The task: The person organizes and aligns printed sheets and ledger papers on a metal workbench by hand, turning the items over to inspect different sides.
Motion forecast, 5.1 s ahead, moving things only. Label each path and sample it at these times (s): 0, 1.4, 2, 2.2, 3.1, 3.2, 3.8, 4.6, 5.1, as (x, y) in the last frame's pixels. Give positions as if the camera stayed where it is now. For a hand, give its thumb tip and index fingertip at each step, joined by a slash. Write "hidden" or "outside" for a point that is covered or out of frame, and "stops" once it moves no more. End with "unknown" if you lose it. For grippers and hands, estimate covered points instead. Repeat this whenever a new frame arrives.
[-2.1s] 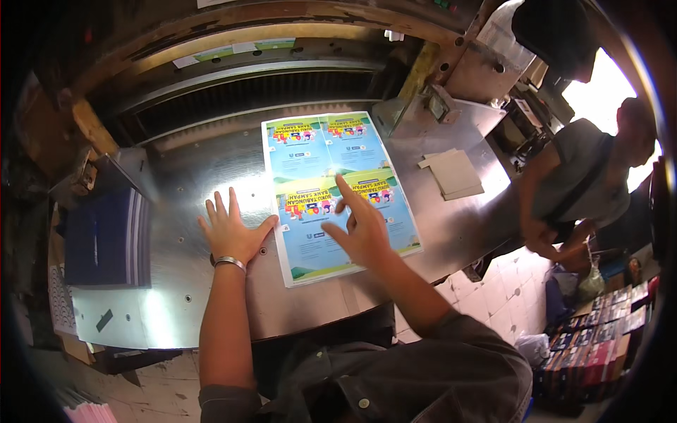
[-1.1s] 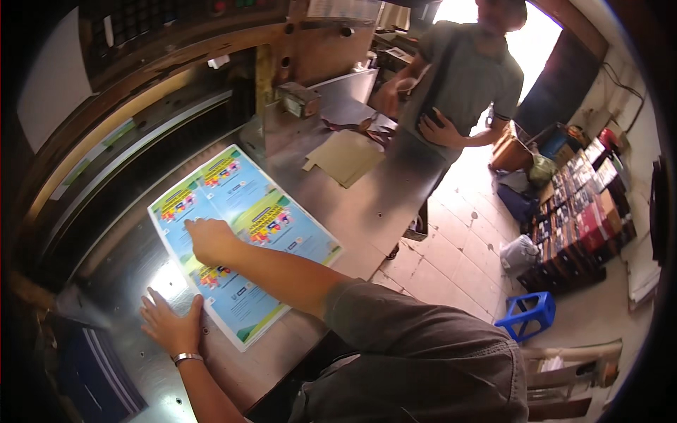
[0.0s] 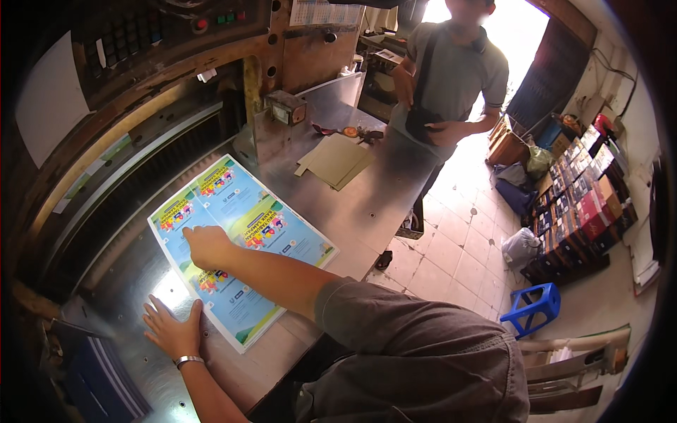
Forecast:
right hand: (198, 248)/(191, 233) (208, 268)/(187, 263) (273, 216)/(253, 214) (289, 202)/(271, 198) (215, 220)/(203, 206) (205, 226)/(194, 214) (197, 228)/(192, 224) (173, 221)/(191, 203) (180, 234)/(195, 216)

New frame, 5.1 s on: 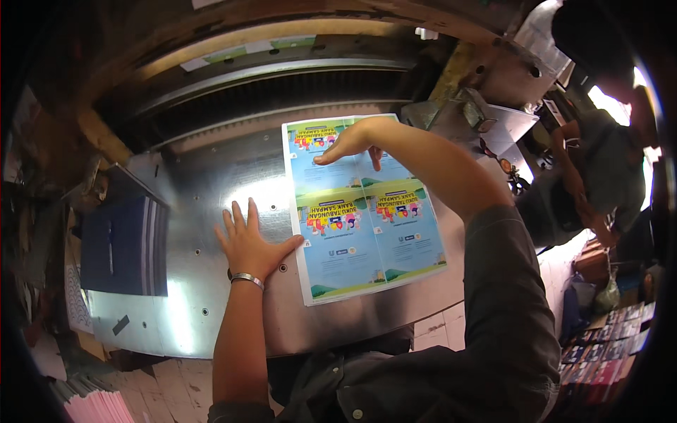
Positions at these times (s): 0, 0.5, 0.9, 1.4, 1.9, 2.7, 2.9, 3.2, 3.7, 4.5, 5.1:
stack of colorful printed sheets: (361, 197) (361, 197) (361, 197) (361, 197) (365, 192) (391, 222) (401, 232) (396, 240) (394, 236) (351, 245) (360, 226)
left hand: (298, 240)/(246, 199) (297, 234)/(244, 194) (268, 220)/(233, 194) (266, 218)/(233, 192) (295, 230)/(243, 192) (312, 224)/(310, 207) (315, 234)/(268, 188) (303, 233)/(271, 184) (289, 238)/(283, 200) (288, 265)/(278, 230) (266, 235)/(256, 197)
right hand: (312, 160)/(330, 149) (440, 193)/(444, 183) (440, 237)/(446, 230) (431, 235)/(439, 231) (394, 166)/(402, 163) (455, 217)/(451, 199) (461, 218)/(472, 183) (454, 220)/(459, 186) (466, 218)/(469, 181) (412, 229)/(408, 208) (435, 207)/(436, 179)

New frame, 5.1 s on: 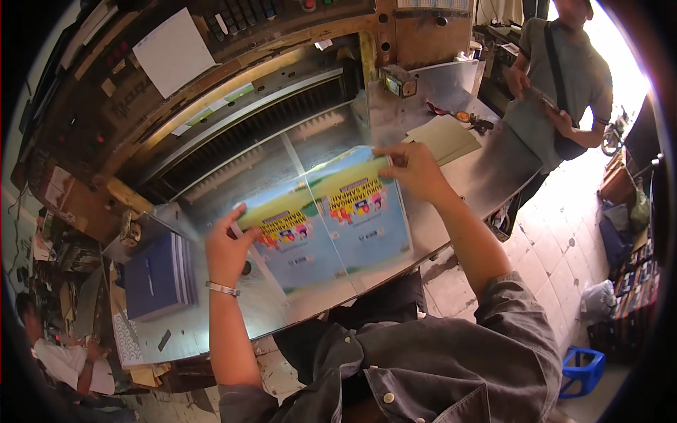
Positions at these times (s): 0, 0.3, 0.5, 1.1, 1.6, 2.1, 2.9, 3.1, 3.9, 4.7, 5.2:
stack of colorful printed sheets: (315, 203) (300, 157) (318, 195) (343, 253) (343, 245) (342, 227) (348, 234) (349, 237) (345, 240) (344, 231) (340, 206)
left hand: (254, 231)/(241, 205) (244, 214)/(225, 193) (270, 250)/(253, 232) (292, 304)/(263, 284) (287, 298)/(258, 266) (277, 260)/(266, 227) (291, 250)/(281, 228) (290, 253)/(282, 234) (285, 258)/(277, 235) (278, 259)/(269, 242) (280, 223)/(278, 216)
right hand: (383, 173)/(376, 150) (395, 155)/(392, 131) (401, 198)/(399, 176) (423, 254)/(426, 224) (397, 219)/(384, 190) (401, 209)/(390, 179) (405, 213)/(393, 188) (404, 214)/(392, 192) (397, 220)/(387, 197) (399, 216)/(390, 188) (405, 181)/(410, 151)

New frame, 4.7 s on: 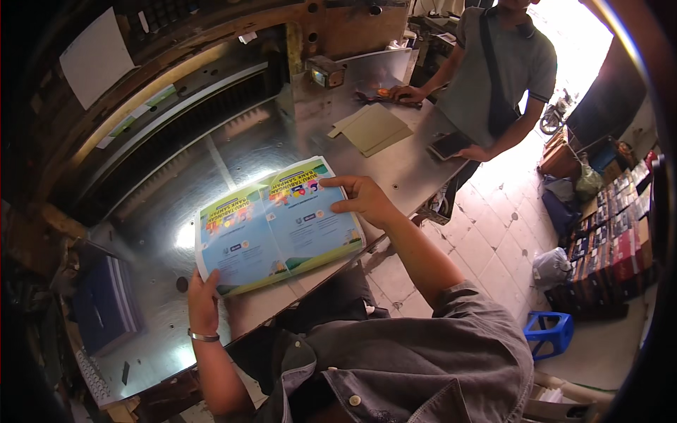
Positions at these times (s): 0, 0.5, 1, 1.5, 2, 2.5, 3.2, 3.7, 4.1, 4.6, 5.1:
stack of colorful printed sheets: (275, 231) (269, 204) (270, 178) (248, 174) (243, 181) (278, 178) (234, 212) (220, 228) (278, 199) (268, 194) (218, 97)
left hand: (214, 269)/(203, 252) (209, 231)/(207, 224) (197, 197)/(199, 191) (168, 195)/(171, 187) (146, 200)/(149, 192) (183, 182)/(190, 179) (150, 221)/(154, 213) (137, 243)/(139, 234) (185, 201)/(188, 193) (145, 244)/(147, 222) (100, 184)/(102, 167)
right hand: (330, 209)/(319, 181) (334, 173)/(337, 141) (335, 126)/(333, 115) (317, 107)/(314, 95) (312, 89)/(303, 72) (348, 107)/(339, 88) (290, 121)/(282, 101) (266, 137)/(258, 118) (337, 114)/(331, 101) (357, 132)/(341, 92) (337, 57)/(345, 0)

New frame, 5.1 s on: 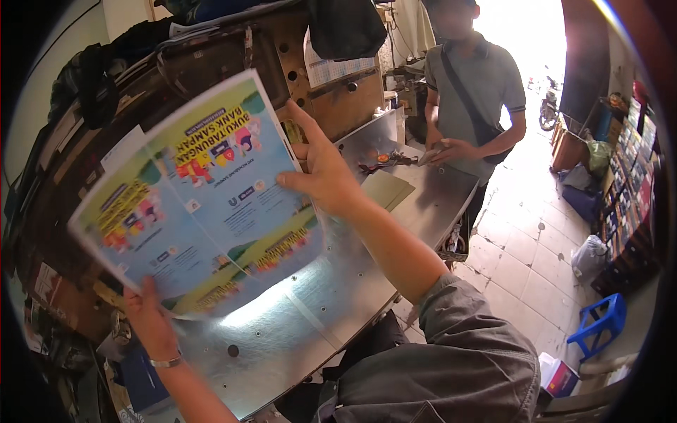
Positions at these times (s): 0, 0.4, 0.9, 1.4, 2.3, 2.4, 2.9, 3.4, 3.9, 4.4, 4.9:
stack of colorful printed sheets: (212, 222) (205, 240) (286, 298) (293, 296) (291, 302) (292, 300) (292, 302) (294, 305) (292, 299) (299, 299) (296, 304)
left hand: (144, 277)/(144, 266) (126, 290)/(125, 278) (229, 301)/(230, 299) (272, 366)/(265, 352) (252, 351)/(247, 341) (255, 351)/(249, 340) (258, 354)/(247, 342) (260, 357)/(250, 345) (258, 348)/(248, 339) (266, 352)/(255, 341) (258, 353)/(251, 342)
right hand: (279, 178)/(277, 126) (295, 230)/(284, 196) (330, 278)/(329, 266) (331, 279)/(332, 268) (331, 283)/(328, 258) (331, 283)/(327, 258) (332, 283)/(328, 258) (333, 287)/(329, 262) (335, 277)/(331, 254) (340, 281)/(336, 258) (333, 285)/(330, 260)

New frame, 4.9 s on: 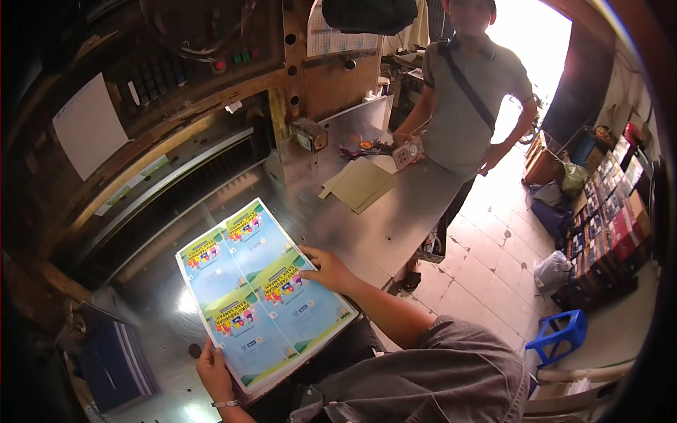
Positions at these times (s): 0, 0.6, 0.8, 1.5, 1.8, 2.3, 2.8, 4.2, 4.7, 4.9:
right hand: (299, 274)/(297, 245) (297, 273)/(294, 244) (297, 274)/(295, 246) (319, 240)/(315, 207) (319, 239)/(314, 208) (315, 238)/(310, 211) (307, 242)/(303, 216) (292, 258)/(293, 224) (292, 262)/(292, 227) (292, 256)/(292, 226)

